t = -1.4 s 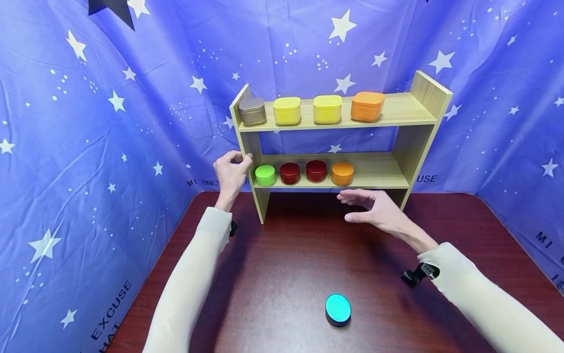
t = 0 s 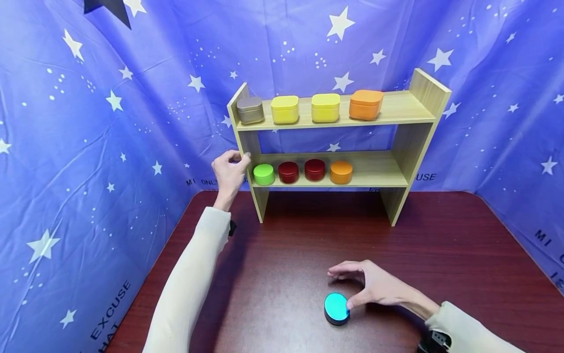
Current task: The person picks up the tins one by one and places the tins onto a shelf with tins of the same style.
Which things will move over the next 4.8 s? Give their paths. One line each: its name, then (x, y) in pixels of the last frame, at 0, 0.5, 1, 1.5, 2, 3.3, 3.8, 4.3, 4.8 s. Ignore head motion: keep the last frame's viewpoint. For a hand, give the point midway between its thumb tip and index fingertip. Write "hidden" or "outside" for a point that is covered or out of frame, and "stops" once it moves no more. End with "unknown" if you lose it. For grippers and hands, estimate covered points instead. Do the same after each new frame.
round blue tin: (337, 309) (337, 309) (336, 308) (338, 298) (348, 266) (378, 182) (376, 174) stops
right hand: (342, 291) (341, 307) (339, 311) (340, 299) (349, 267) (382, 180) (379, 171) stops

